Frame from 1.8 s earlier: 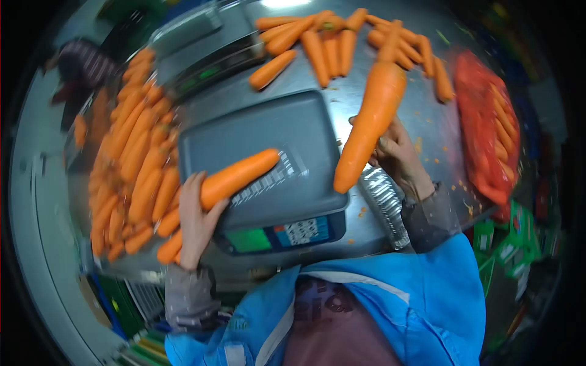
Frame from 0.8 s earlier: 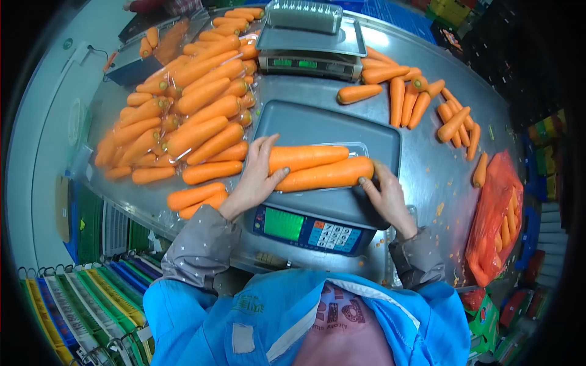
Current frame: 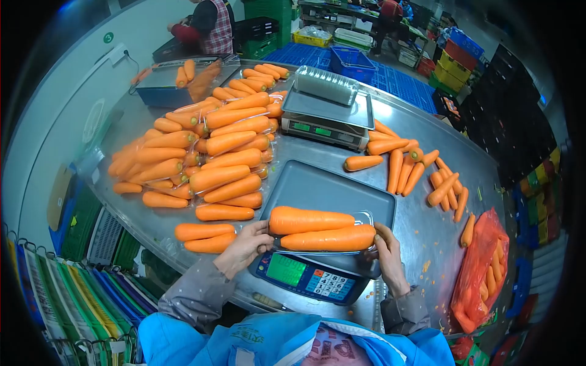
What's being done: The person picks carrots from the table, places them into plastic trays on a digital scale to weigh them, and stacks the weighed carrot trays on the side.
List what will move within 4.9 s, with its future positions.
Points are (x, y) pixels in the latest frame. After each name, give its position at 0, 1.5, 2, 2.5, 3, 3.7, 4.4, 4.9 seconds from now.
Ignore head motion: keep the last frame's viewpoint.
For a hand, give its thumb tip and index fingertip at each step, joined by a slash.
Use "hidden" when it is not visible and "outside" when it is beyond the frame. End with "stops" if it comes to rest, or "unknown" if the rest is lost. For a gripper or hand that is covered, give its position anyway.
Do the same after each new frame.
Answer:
thick carrot: (311, 220) (193, 214) (246, 213) stops
long carrot: (328, 239) (206, 229) (223, 226) stops
clear plastic tray: (322, 231) (213, 224) (206, 224) hidden hidden hidden hidden hidden
stack of clear plastic trays: (396, 278) (396, 278) (390, 295) (392, 292) stops
clear plastic tray: hidden hidden hidden hidden hidden hidden (335, 226) (323, 221)
left hand: (272, 241)/(277, 223) (176, 231)/(178, 214) (165, 222)/(161, 208) (211, 202)/(214, 191) (231, 209)/(235, 199) (240, 219)/(245, 209) (315, 227)/(327, 224) (316, 233)/(319, 220)
right hand: (377, 236)/(373, 225) (245, 272)/(240, 262) (392, 296)/(394, 294) (382, 316)/(385, 317) (372, 316)/(378, 319) (382, 316)/(385, 319) (419, 254)/(430, 246) (461, 234)/(473, 233)

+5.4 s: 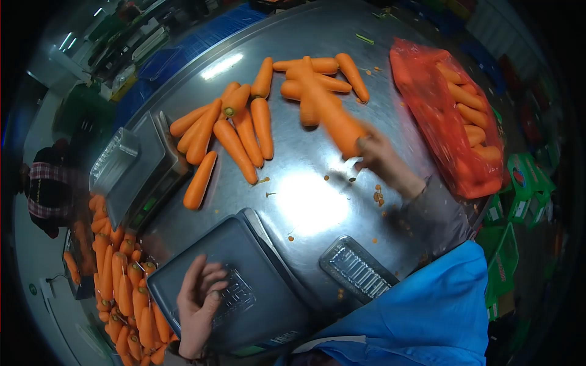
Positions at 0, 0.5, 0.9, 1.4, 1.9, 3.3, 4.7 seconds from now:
tapered carrot: (331, 114) (167, 296) (214, 312) (206, 317) (206, 317) (206, 317) (198, 305)
slender carrot: (353, 76) (353, 76) (352, 87) (285, 199) (423, 292) hidden hidden
long carrot: (308, 102) (308, 102) (308, 102) (308, 102) (308, 102) (307, 87) (216, 333)
left hand: (220, 293)/(202, 256) (183, 320)/(177, 300) (214, 336)/(191, 311) (267, 327)/(243, 288) (357, 344)/(359, 314) (250, 342)/(245, 325) (195, 340)/(171, 324)
right hand: (353, 142)/(346, 122) (360, 93)/(372, 88) (359, 102)/(356, 109) (322, 274)/(313, 243) (411, 327)/(399, 311) (296, 115)/(319, 107) (237, 333)/(219, 304)

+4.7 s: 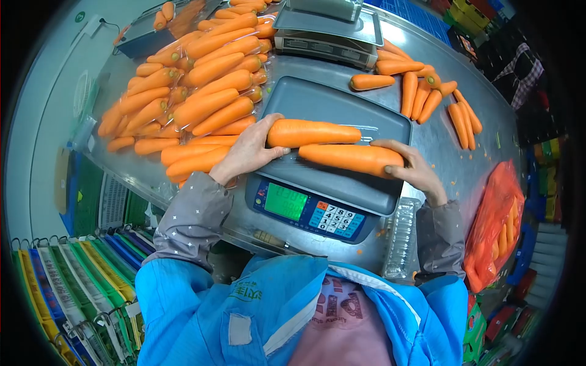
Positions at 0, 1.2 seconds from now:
clear plastic tray: (330, 143) (286, 137)
tapered carrot: (313, 134) (274, 124)
long carrot: (351, 159) (293, 151)
left hand: (287, 151)/(281, 119) (232, 156)/(227, 131)
right hand: (388, 172)/(376, 146) (344, 148)/(352, 123)

